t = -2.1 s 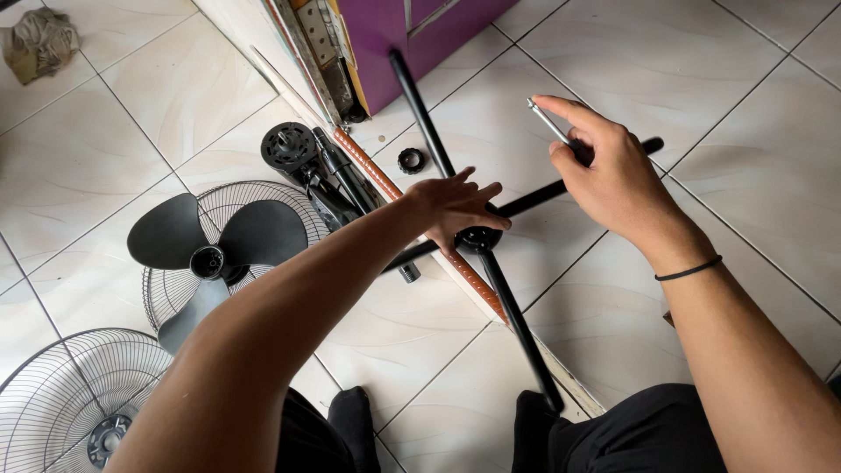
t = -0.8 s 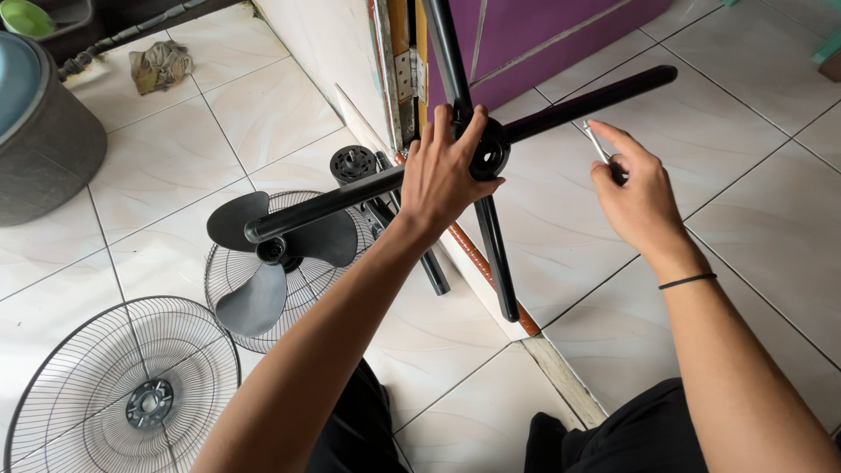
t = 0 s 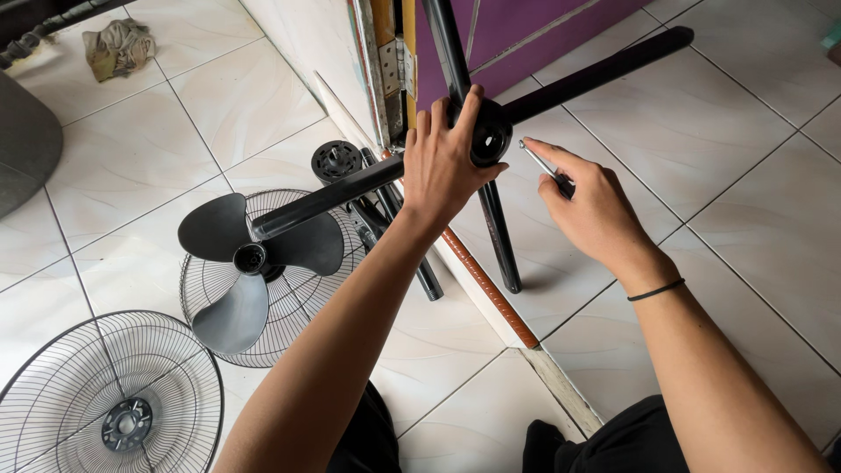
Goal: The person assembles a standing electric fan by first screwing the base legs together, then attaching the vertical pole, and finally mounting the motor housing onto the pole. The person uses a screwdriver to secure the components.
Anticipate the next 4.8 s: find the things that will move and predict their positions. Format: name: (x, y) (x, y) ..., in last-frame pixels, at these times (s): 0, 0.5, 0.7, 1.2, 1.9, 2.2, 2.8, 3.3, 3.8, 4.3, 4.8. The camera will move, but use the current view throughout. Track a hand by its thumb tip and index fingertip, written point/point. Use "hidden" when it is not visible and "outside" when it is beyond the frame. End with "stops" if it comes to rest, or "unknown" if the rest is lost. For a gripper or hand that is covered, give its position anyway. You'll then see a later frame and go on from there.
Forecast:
black-handled screwdriver: (555, 175) (554, 171) (561, 166) (569, 143) (550, 136) (549, 137) (550, 137) (544, 131) (543, 133) stops
small silver screw: (522, 143) (520, 139) (525, 132) (525, 123) (513, 128) (513, 127) (514, 128) hidden hidden hidden hidden
right hand: (542, 180)/(527, 140) (546, 178)/(527, 137) (552, 171)/(533, 130) (569, 155)/(534, 120) (558, 150)/(523, 128) (552, 149)/(520, 125) (551, 149)/(521, 125) (548, 143)/(525, 121) (544, 161)/(548, 120) (555, 132)/(574, 121) (545, 146)/(557, 135)

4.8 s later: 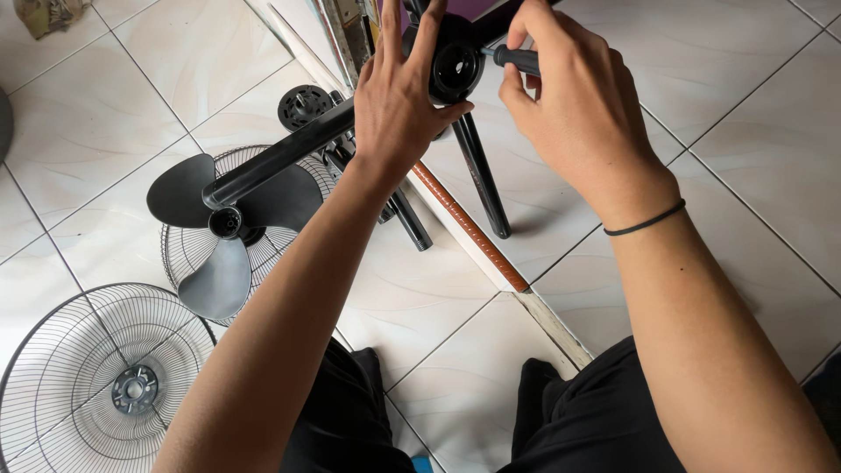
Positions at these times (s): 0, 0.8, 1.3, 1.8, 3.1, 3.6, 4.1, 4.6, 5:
black-handled screwdriver: (514, 58) (523, 57) (521, 57) (518, 57) (510, 59) (512, 57) (532, 54) (507, 57) (510, 55)
left hand: (466, 110)/outside (465, 112)/(442, 8) (466, 112)/(440, 8) (467, 112)/(439, 7) (468, 110)/(439, 8) (467, 109)/(440, 9) (472, 110)/(445, 14) stops
right hand: (510, 71)/(524, 55) (516, 60)/(537, 53) (515, 36)/(533, 68) (516, 41)/(537, 59) (542, 63)/(528, 52) (494, 75)/(498, 44) (498, 59)/(502, 51) (510, 67)/(502, 54) (533, 66)/(502, 41)

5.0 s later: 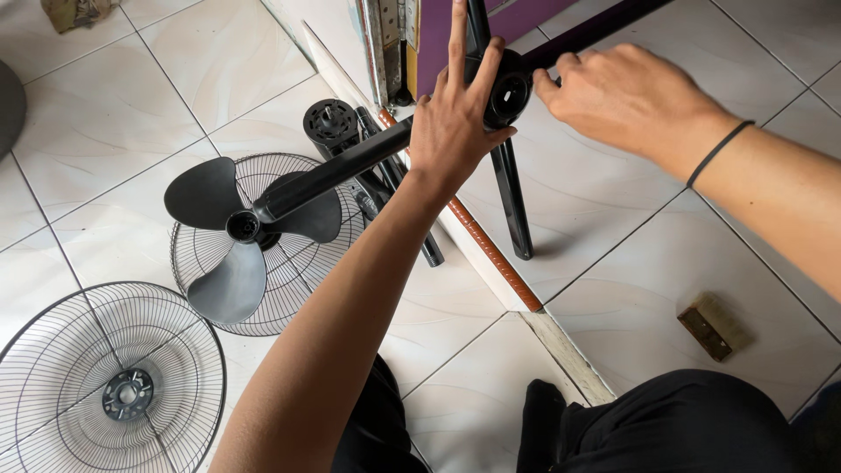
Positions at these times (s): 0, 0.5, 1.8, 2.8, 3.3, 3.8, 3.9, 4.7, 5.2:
black-handled screwdriver: (555, 81) (567, 83) (576, 78) (575, 84) (573, 89) (573, 81) (574, 78) (557, 89) (566, 89)
left hand: (508, 133)/(497, 40) (507, 133)/(495, 38) (505, 129)/(492, 37) (504, 133)/(492, 38) (505, 131)/(492, 37) (503, 131)/(490, 37) (504, 129)/(494, 36) (510, 136)/(495, 20) (507, 134)/(498, 23)
right hand: (577, 93)/(547, 69) (552, 98)/(557, 89) (573, 95)/(594, 67) (597, 87)/(636, 112) (587, 79)/(602, 113) (579, 74)/(595, 81) (579, 96)/(596, 68) (573, 90)/(598, 96) (575, 90)/(589, 119)

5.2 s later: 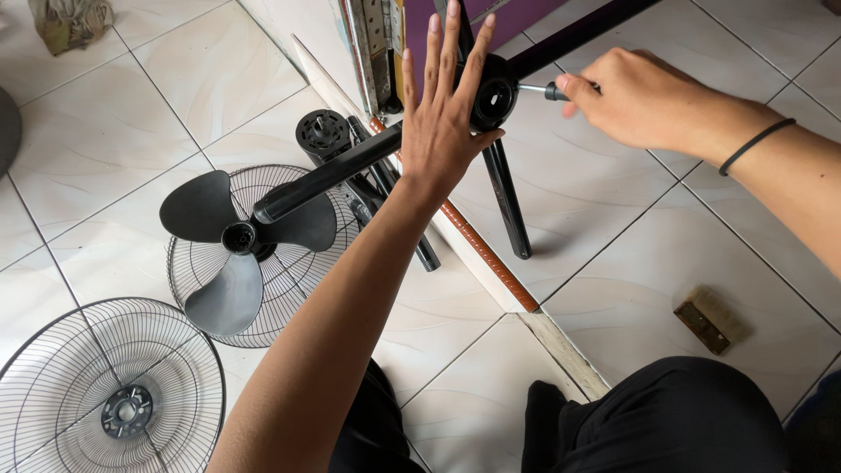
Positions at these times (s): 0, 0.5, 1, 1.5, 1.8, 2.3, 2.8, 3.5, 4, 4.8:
black cross-shaped fan base: (489, 93) (491, 96) (494, 97) (492, 157) (510, 227) (529, 226) (518, 203) (515, 194) (501, 194) (501, 194)
black-handled screwdriver: (557, 91) (541, 79) (558, 91) (564, 161) (588, 232) (636, 222) (576, 152) (545, 147) (542, 149) (539, 153)
left hand: (500, 136)/(487, 27) (500, 138)/(493, 30) (500, 138)/(487, 39) (493, 198)/(487, 108) (495, 262)/(521, 185) (499, 262)/(553, 191) (499, 242)/(530, 184) (505, 234)/(526, 172) (452, 158)/(447, 148) (475, 160)/(471, 161)
right hand: (566, 91)/(581, 120) (543, 90)/(568, 90) (550, 100)/(544, 83) (565, 175)/(563, 159) (590, 252)/(593, 232) (628, 241)/(636, 228) (564, 155)/(571, 162) (540, 150)/(544, 157) (536, 152)/(541, 159) (534, 156)/(539, 162)

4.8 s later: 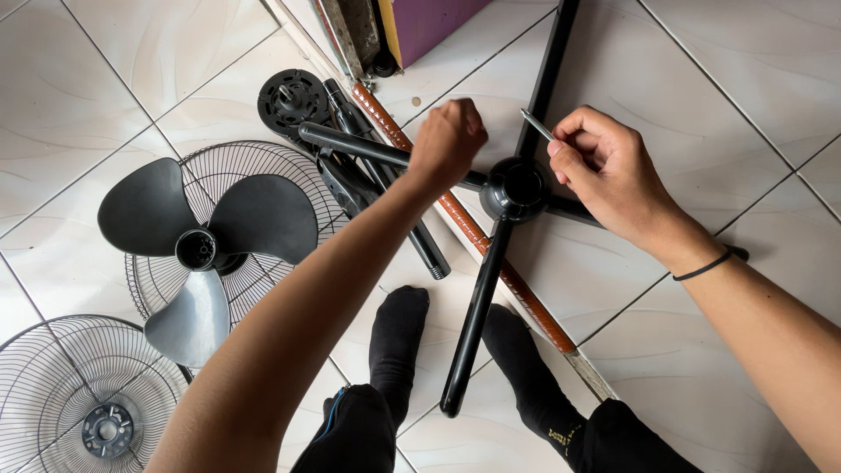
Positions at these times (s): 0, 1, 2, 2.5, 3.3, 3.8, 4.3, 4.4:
black-handled screwdriver: (559, 143) (569, 145) (832, 396) (659, 252) (558, 180) (533, 190) (552, 197) (548, 190)
small silver screw: hidden (460, 92) (625, 108) (509, 100) (460, 77) (464, 79) (474, 87) (475, 103)
left hand: (479, 131)/(475, 130) (454, 84)/(455, 91) (603, 94)/(629, 81) (482, 102)/(510, 86) (440, 75)/(458, 69) (447, 77)/(470, 67) (459, 78)/(471, 88) (465, 80)/(474, 99)
right hand: (550, 147)/(558, 155) (560, 148)/(566, 156) outside/(782, 223) (586, 241)/(627, 79) (527, 193)/(512, 86) (509, 197)/(476, 114) (523, 195)/(497, 122) (530, 191)/(500, 127)

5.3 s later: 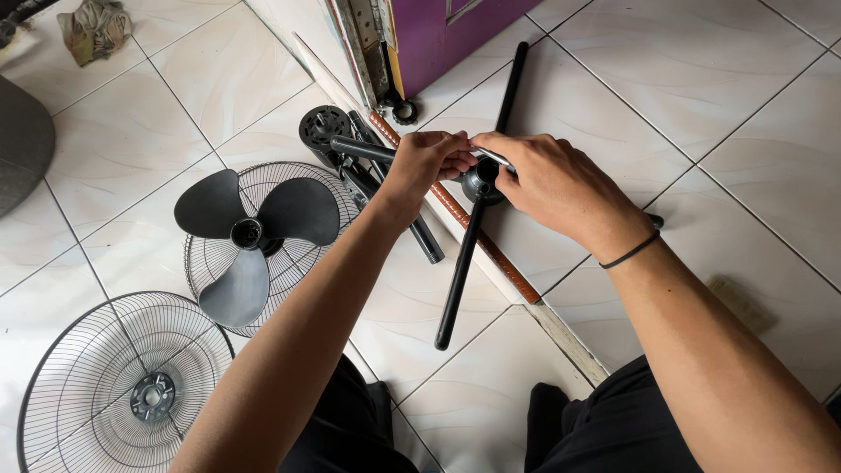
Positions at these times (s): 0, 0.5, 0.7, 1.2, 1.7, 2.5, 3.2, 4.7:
black cross-shaped fan base: (485, 181) (485, 181) (485, 181) (484, 191) (510, 225) (447, 190) (458, 117) (464, 97)
black-handled screwdriver: (505, 162) (580, 118) (593, 116) (589, 119) (598, 126) (622, 137) (566, 133) (544, 107)
small silver screw: (470, 145) (545, 78) (559, 71) (554, 77) (566, 88) (593, 96) (529, 89) (499, 89)
left hand: (463, 134)/(472, 151) (469, 166)/(511, 156) (453, 185)/(514, 196) (444, 197)/(515, 207) (485, 257)/(542, 221) (464, 235)/(442, 142) (483, 153)/(446, 67) (486, 139)/(450, 44)
right hand: (504, 174)/(483, 142) (571, 125)/(553, 78) (583, 124)/(567, 74) (576, 125)/(560, 77) (589, 134)/(572, 87) (606, 148)/(597, 100) (554, 141)/(537, 87) (530, 115)/(509, 81)

